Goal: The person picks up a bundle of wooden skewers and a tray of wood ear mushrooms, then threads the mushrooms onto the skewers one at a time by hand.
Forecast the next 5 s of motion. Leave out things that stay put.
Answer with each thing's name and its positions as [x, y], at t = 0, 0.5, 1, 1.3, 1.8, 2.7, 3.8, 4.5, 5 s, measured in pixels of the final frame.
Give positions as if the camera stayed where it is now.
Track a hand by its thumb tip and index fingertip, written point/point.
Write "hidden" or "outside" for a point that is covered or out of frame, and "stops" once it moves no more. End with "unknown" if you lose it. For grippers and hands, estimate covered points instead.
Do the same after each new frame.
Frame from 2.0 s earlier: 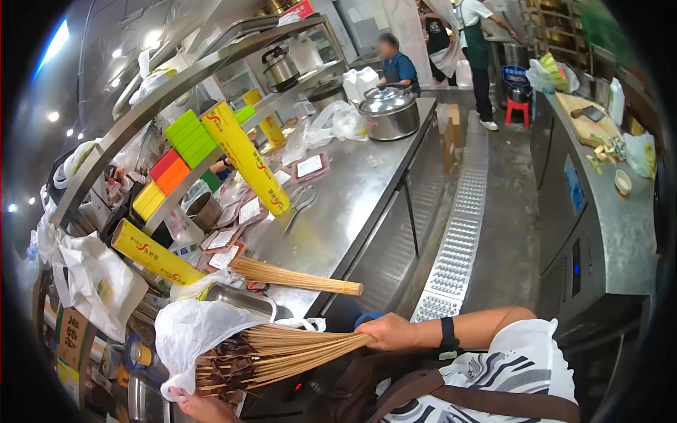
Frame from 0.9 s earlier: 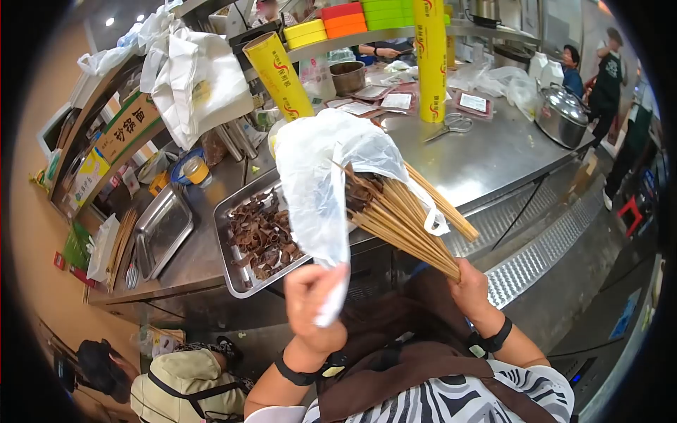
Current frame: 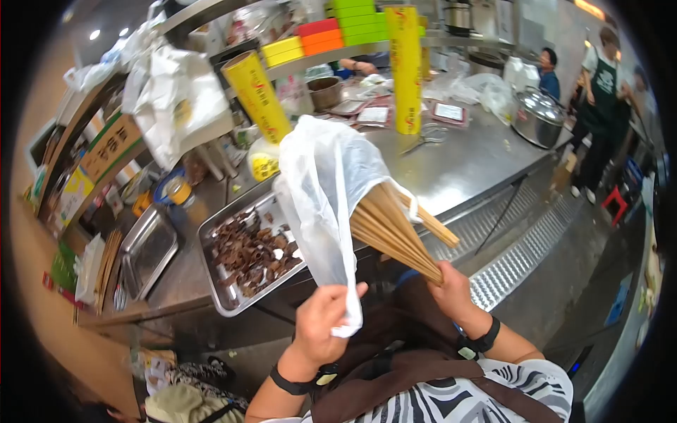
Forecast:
bundle of mushroom-loaded skewers: [389, 227] [433, 164] [407, 161] [408, 164] [407, 162] [227, 164] [174, 234] stops
white plastic bag: [323, 180] [389, 118] [373, 131] [366, 137] [341, 137] [131, 196] [116, 256] [139, 233] [139, 230]
left hand: [352, 310]/[358, 293] [365, 320]/[358, 284] [269, 309]/[262, 291] [210, 313]/[198, 307] [214, 315]/[212, 309] [224, 333]/[236, 323] [177, 325]/[178, 317] [126, 271]/[126, 267] [123, 269]/[125, 270]
right hand: [429, 278]/[433, 268] [475, 209]/[484, 202] [443, 195]/[454, 181] [440, 198]/[451, 179] [446, 200]/[452, 190] [270, 208]/[270, 191] [290, 174]/[303, 164] [347, 219]/[349, 206] [355, 228]/[357, 216]

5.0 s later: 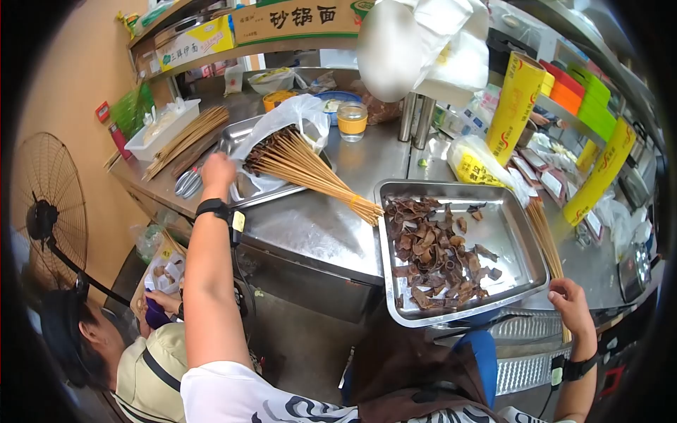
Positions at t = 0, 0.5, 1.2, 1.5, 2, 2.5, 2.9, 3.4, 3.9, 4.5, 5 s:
white plastic bag: [277, 129] [297, 143] [297, 148] stops
steel tray of wood ear mushrooms: [461, 250] [461, 250] [455, 256] [461, 265] [471, 349] [464, 362] [456, 365] [454, 365] [454, 365] [456, 364] [480, 365]
bundle of bare wooden skewers: [549, 254] [549, 254] [549, 254] [549, 254] [549, 254] [549, 254] [549, 254] [549, 254] [549, 254] [549, 254] [548, 275]
left hand: [225, 159]/[226, 161] [292, 202]/[285, 196] [397, 269]/[391, 272] [397, 279]/[396, 279] [405, 391]/[408, 381] [404, 397]/[405, 389] [399, 393]/[401, 387] [402, 391]/[402, 387] [405, 388]/[403, 385] [413, 384]/[405, 362] [494, 378]/[499, 352]
right hand: [551, 296]/[552, 286] [549, 300]/[550, 291] [542, 265]/[547, 258] [548, 279]/[550, 277] [543, 385]/[549, 382] [533, 396]/[537, 393] [528, 396]/[531, 395] [527, 395]/[529, 394] [528, 391]/[530, 390] [544, 390]/[548, 392] [558, 299]/[563, 291]

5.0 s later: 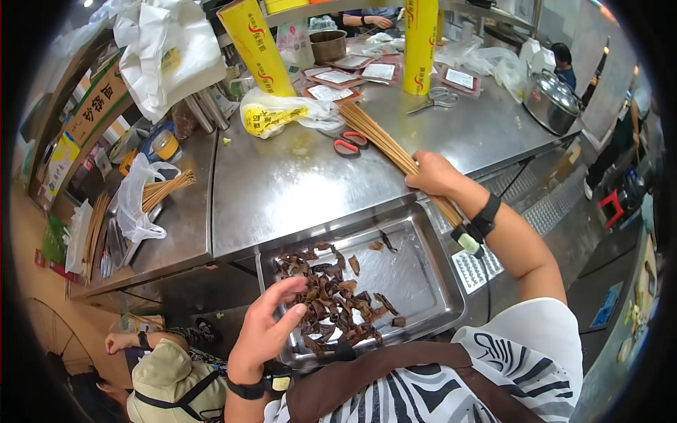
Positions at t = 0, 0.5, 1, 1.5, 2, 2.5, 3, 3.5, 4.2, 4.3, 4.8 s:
bundle of bare wooden skewers: [400, 159] [364, 249] [394, 270] [402, 277] [411, 272] [410, 270] [427, 263] [448, 257] stops
single wooden skewer: hidden hidden hidden hidden hidden [370, 271] [362, 291] [380, 280] [381, 278] stops
left hand: [300, 306]/[295, 276] [332, 211]/[345, 205] [385, 259]/[402, 253] [369, 275]/[367, 266] [352, 272]/[355, 268] [362, 259]/[360, 260] [345, 276]/[342, 277] [360, 339]/[384, 332] [307, 352]/[301, 345] [317, 345]/[314, 337] [344, 302]/[341, 294]
right hand: [411, 178]/[418, 167] [405, 311]/[399, 288] [361, 320]/[350, 325] [361, 311]/[359, 313] [363, 309]/[358, 314] [364, 308]/[362, 312] [372, 296]/[367, 305] [391, 287]/[384, 294] stops

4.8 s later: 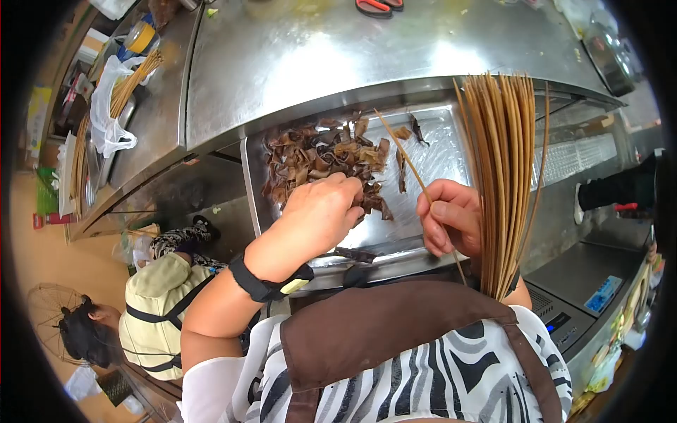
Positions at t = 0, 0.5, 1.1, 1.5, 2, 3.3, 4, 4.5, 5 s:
bundle of bare wooden skewers: [504, 182] [488, 181] [470, 190] [470, 191] [466, 191] [463, 190] stops
single wooden skewer: [423, 190] [423, 200] [409, 205] [404, 205] stops
light brown wood ear mushroom piece: hidden [344, 162] [337, 124] [319, 129] [326, 130] [358, 149] [358, 158] [357, 158] [366, 156]
left hand: [356, 212]/[353, 200] [336, 179]/[332, 175] [335, 140]/[327, 140] [319, 124]/[321, 112] [329, 134]/[321, 110] [339, 137]/[347, 135] [336, 144]/[339, 135] [336, 144]/[336, 136] [362, 157]/[355, 149]
right hand: [432, 203]/[422, 210] [424, 206]/[416, 212] [418, 214]/[404, 221] [416, 217]/[403, 224] [408, 218]/[393, 225] [409, 213]/[397, 221] [407, 215]/[393, 221] [406, 214]/[393, 220] [410, 210]/[398, 213]

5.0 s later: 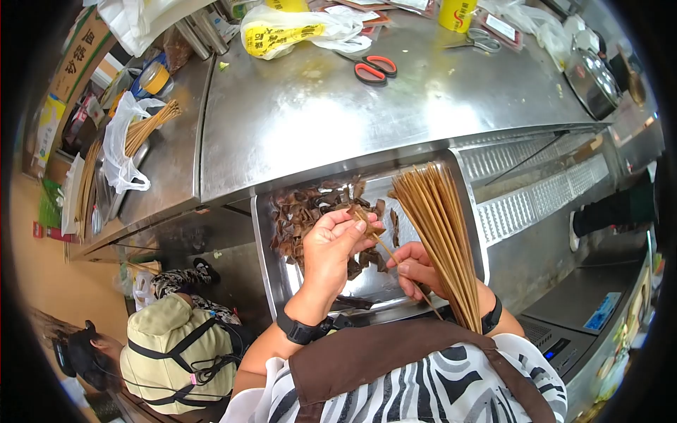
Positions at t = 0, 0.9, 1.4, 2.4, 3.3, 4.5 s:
bundle of bare wooden skewers: [444, 243] [441, 258] [455, 268] [458, 241] [492, 233] [443, 250]
single wooden skewer: [397, 262] hidden hidden hidden [428, 264] hidden
light brown wood ear mushroom piece: [363, 219] hidden hidden hidden [404, 220] hidden
left hand: [360, 220]/[354, 212] [371, 236]/[363, 222] [392, 229]/[383, 200] [395, 226]/[389, 232] [432, 281]/[430, 280] [352, 263]/[354, 256]
right hand: [401, 264]/[391, 266] [394, 258]/[384, 256] [461, 258]/[447, 249] [418, 280]/[403, 265] [438, 249]/[430, 253] [405, 255]/[392, 252]

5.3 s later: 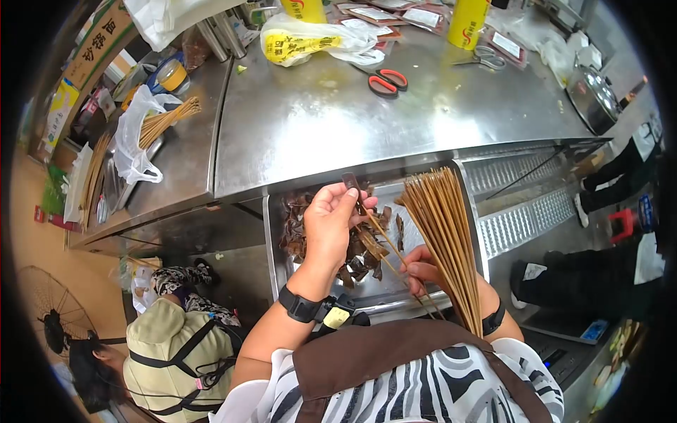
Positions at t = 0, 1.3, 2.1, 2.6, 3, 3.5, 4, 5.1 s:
bundle of bare wooden skewers: [449, 246] [446, 248] [445, 248] [446, 247] [446, 249] [445, 245] [446, 244] [465, 246]
dark brown wood ear mushroom piece: [353, 190] [354, 196] [369, 197] [373, 206] [377, 214] [383, 217] [389, 229] [391, 232]
left hand: [353, 190]/[355, 187] [367, 199]/[360, 187] [366, 202]/[370, 201] [363, 205]/[363, 196] [366, 206]/[365, 200] [373, 211]/[371, 208] [382, 221]/[376, 216] [393, 230]/[386, 232]
right hand: [411, 266]/[405, 270] [411, 264]/[406, 266] [411, 262]/[406, 265] [413, 257]/[408, 261] [410, 261]/[406, 265] [414, 258]/[412, 259] [416, 255]/[417, 257] [416, 277]/[405, 273]

